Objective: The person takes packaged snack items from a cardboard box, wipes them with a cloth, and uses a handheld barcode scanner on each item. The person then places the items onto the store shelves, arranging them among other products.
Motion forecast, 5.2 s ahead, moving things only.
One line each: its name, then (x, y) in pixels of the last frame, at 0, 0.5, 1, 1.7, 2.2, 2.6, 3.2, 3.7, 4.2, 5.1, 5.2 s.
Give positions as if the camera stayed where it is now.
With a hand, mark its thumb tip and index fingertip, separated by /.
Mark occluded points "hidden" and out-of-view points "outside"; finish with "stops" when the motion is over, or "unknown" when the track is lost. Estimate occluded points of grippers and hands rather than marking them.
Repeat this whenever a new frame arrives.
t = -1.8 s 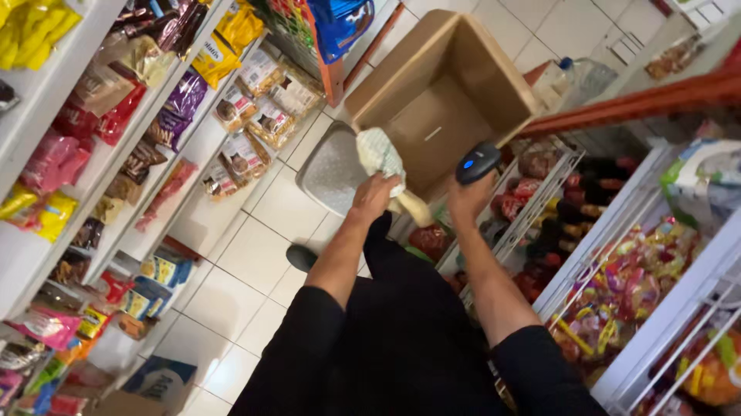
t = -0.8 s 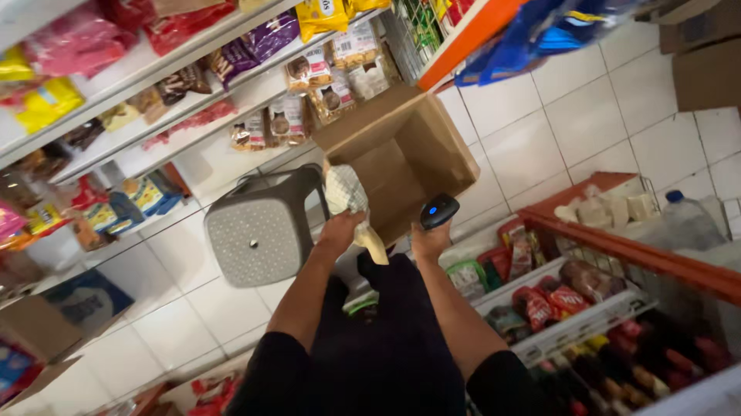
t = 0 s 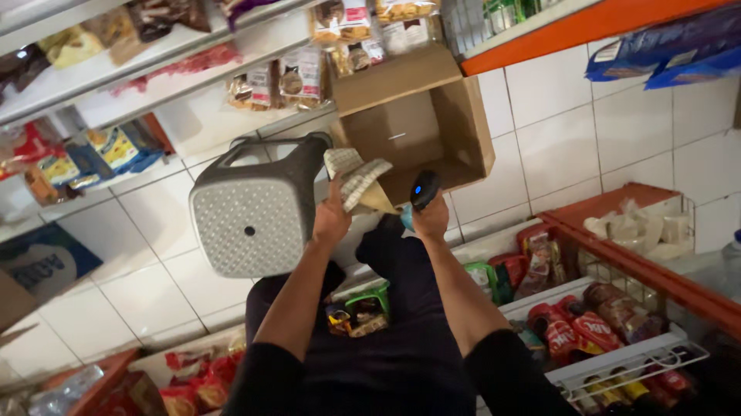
black handheld barcode scanner: (424, 190) (332, 214) (287, 179) (129, 209) (6, 285) outside outside outside (6, 345) outside outside
green-and-white checkered cloth: (354, 176) (241, 255) (212, 274) (125, 287) (80, 338) (87, 331) (69, 319) (34, 350) outside outside outside
tan cloth: (375, 196) (257, 256) (212, 277) (115, 291) (57, 343) (64, 332) (45, 321) (6, 359) outside outside outside
translucent blue spray bottle: (408, 217) (309, 230) (276, 212) (160, 230) (73, 274) (56, 286) (53, 279) (64, 269) stops
left hand: (348, 212)/(338, 174) (246, 276)/(238, 271) (208, 300)/(205, 293) (116, 309)/(117, 306) (57, 361)/(61, 357) (64, 349)/(70, 344) (44, 336)/(53, 333) (1, 382)/(8, 375) outside outside outside
right hand: (417, 202)/(426, 189) (318, 229)/(329, 210) (276, 204)/(290, 198) (124, 235)/(138, 214) (13, 309)/(18, 291) outside outside outside (12, 367)/(18, 343) outside outside

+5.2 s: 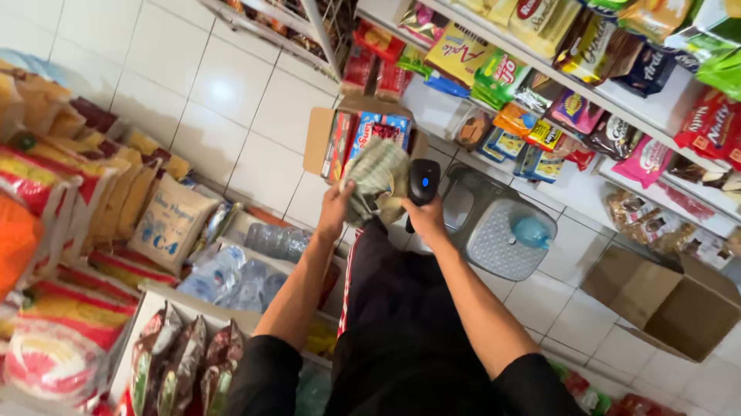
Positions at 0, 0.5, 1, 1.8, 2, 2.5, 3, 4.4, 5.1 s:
black handheld barcode scanner: (424, 181) (430, 176) (435, 186) (437, 179) (435, 174) (388, 194) (402, 196) (434, 281) (489, 227)
green-and-white checkered cloth: (374, 179) (345, 159) (343, 140) (336, 142) stops
tan cloth: (394, 205) (395, 192) (401, 189) (409, 180) (405, 178) (392, 135) (439, 126) (412, 181) (473, 128)
red biscuit pack: (386, 134) (386, 134) (386, 134) (378, 160) (365, 166) hidden hidden hidden (419, 146)
left hand: (352, 183)/(357, 186) (336, 155)/(326, 151) (394, 156)/(368, 129) (382, 166)/(366, 148) (371, 167)/(360, 161) (384, 165)/(398, 155) (394, 157)/(407, 133) (383, 146)/(423, 142) (407, 126)/(435, 109)
right hand: (402, 201)/(407, 195) (408, 192)/(410, 191) (412, 199)/(413, 195) (415, 191)/(420, 188) (414, 190)/(418, 187) (383, 198)/(390, 162) (413, 190)/(419, 163) (427, 254)/(421, 241) (477, 206)/(484, 187)

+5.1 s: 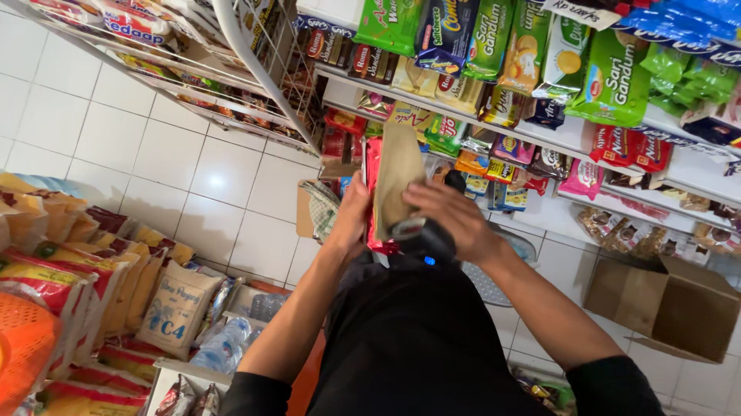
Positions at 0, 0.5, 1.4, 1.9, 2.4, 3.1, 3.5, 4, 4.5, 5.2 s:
black handheld barcode scanner: (425, 239) (450, 205) (441, 186) (461, 183) (451, 179) (440, 222) (443, 223) (446, 215) (464, 147) (597, 35)
tan cloth: (398, 173) (409, 198) (366, 179) (341, 168) (407, 249) (398, 234) (403, 218) (404, 217) (412, 201) (387, 79)
red biscuit pack: (375, 194) (339, 181) (374, 189) (406, 186) (372, 177) (373, 178) (371, 174) (375, 171) (390, 140) outside
left hand: (359, 180)/(379, 166) (312, 173)/(348, 162) (358, 186)/(369, 169) (415, 218)/(381, 169) (352, 171)/(376, 169) (348, 159)/(381, 164) (347, 154)/(379, 162) (352, 153)/(385, 160) (389, 142)/(369, 143) outside
right hand: (415, 226)/(414, 211) (438, 203)/(443, 187) (419, 210)/(419, 180) (437, 205)/(446, 170) (426, 201)/(428, 175) (459, 230)/(451, 207) (459, 233)/(455, 213) (458, 229)/(455, 202) (430, 176)/(440, 143) (519, 52)/outside

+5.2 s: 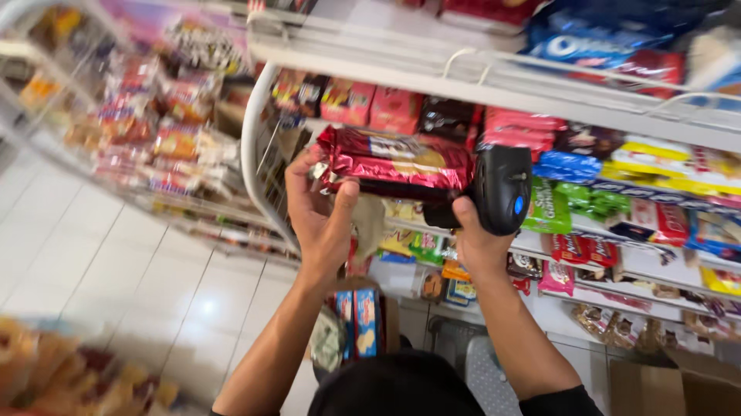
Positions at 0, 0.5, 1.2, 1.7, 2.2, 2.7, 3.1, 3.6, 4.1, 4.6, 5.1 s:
black handheld barcode scanner: (501, 188) (535, 135) (500, 68) (505, 83) (424, 218) (372, 302) (370, 330) (394, 330) (392, 345) (479, 392) (519, 408)
green-and-white checkered cloth: (326, 340) (326, 340) (326, 340) (326, 340) (326, 340) (326, 340) (326, 340) (313, 324) (318, 316) (412, 381) (485, 381)
tan cloth: (368, 228) (376, 166) (313, 65) (306, 63) (321, 245) (315, 334) (384, 383) (386, 357) (376, 370) (441, 387) (521, 398)
red biscuit pack: (396, 163) (446, 35) (445, 18) (450, 16) hidden hidden hidden hidden hidden hidden hidden
left hand: (351, 184)/(319, 157) (377, 67)/(345, 20) (399, 39)/outside (399, 58)/(395, 4) (328, 231)/(327, 228) (317, 329)/(322, 329) (340, 334)/(347, 331) (344, 339)/(337, 326) (334, 329)/(335, 330) (417, 373)/(418, 361) (474, 385)/(480, 373)
right hand: (455, 201)/(489, 167) (473, 145)/(540, 84) (455, 94)/(523, 26) (456, 98)/(545, 25) (402, 240)/(400, 216) (364, 324)/(361, 313) (363, 355)/(362, 341) (379, 349)/(386, 343) (377, 360)/(382, 354) (459, 392)/(466, 391) (505, 407)/(517, 407)

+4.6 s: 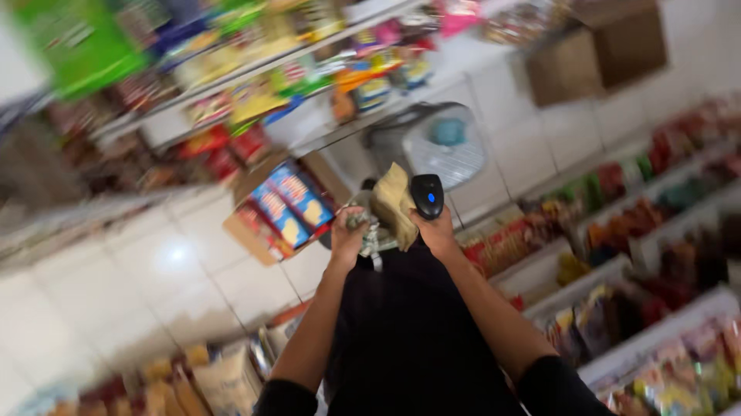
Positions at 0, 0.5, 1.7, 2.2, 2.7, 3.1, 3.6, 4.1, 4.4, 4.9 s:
black handheld barcode scanner: (427, 196) (467, 179) (339, 192) (338, 176) (343, 164) (333, 205) (346, 225) (407, 149) (370, 277) (379, 217)
green-and-white checkered cloth: (366, 232) (432, 185) (322, 215) (314, 199) (317, 196) (304, 172) (298, 170) (346, 131) (326, 231) (309, 206)
tan cloth: (395, 205) (458, 161) (451, 162) stops
blue Tango wafer box: (301, 195) (301, 195) (301, 195) (296, 181) (288, 187) (284, 201) (298, 228) (330, 239) (316, 155) (282, 170)
left hand: (366, 222)/(360, 211) (421, 197)/(420, 182) (312, 217)/(299, 216) (293, 177)/(275, 162) (300, 193)/(281, 186) (301, 212)/(291, 207) (302, 256)/(277, 233) (336, 284)/(302, 263) (305, 259)/(264, 236) (324, 254)/(262, 218)
right hand: (410, 210)/(416, 203) (455, 187)/(465, 179) (336, 212)/(340, 205) (335, 198)/(338, 193) (339, 188)/(340, 174) (336, 222)/(333, 203) (337, 240)/(316, 192) (378, 173)/(385, 130) (347, 257)/(338, 250) (348, 236)/(349, 181)

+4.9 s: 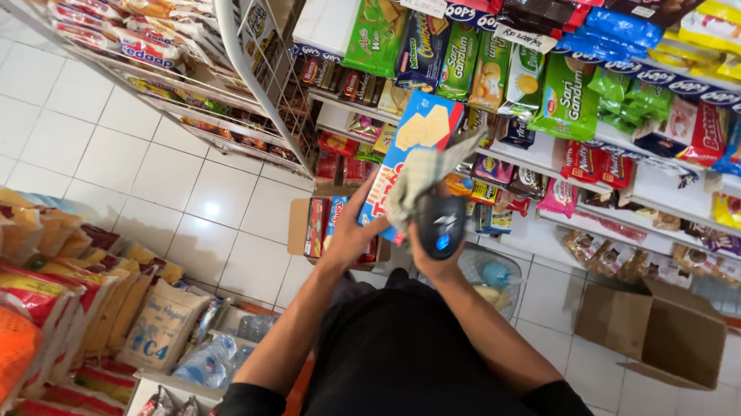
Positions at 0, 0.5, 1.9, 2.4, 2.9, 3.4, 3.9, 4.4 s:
black handheld barcode scanner: (440, 225) (396, 256) (288, 172) (277, 174) (313, 171) (290, 182) (284, 171) (293, 175)
green-and-white checkered cloth: (424, 173) (376, 180) (239, 204) (229, 219) (270, 180) (234, 170) (231, 215) (209, 203)
blue Tango wafer box: (410, 162) (388, 128) (198, 116) (197, 126) (193, 135) (186, 135) (198, 150) (203, 163)
left hand: (392, 218)/(379, 173) (370, 222)/(374, 208) (194, 152)/(235, 141) (193, 159)/(232, 150) (183, 164)/(224, 160) (188, 164)/(225, 153) (227, 174)/(244, 180) (211, 177)/(222, 161)
right hand: (412, 223)/(445, 189) (380, 241)/(382, 221) (267, 184)/(277, 171) (256, 188)/(265, 172) (283, 182)/(297, 168) (269, 199)/(277, 191) (258, 180)/(271, 169) (279, 181)/(283, 180)

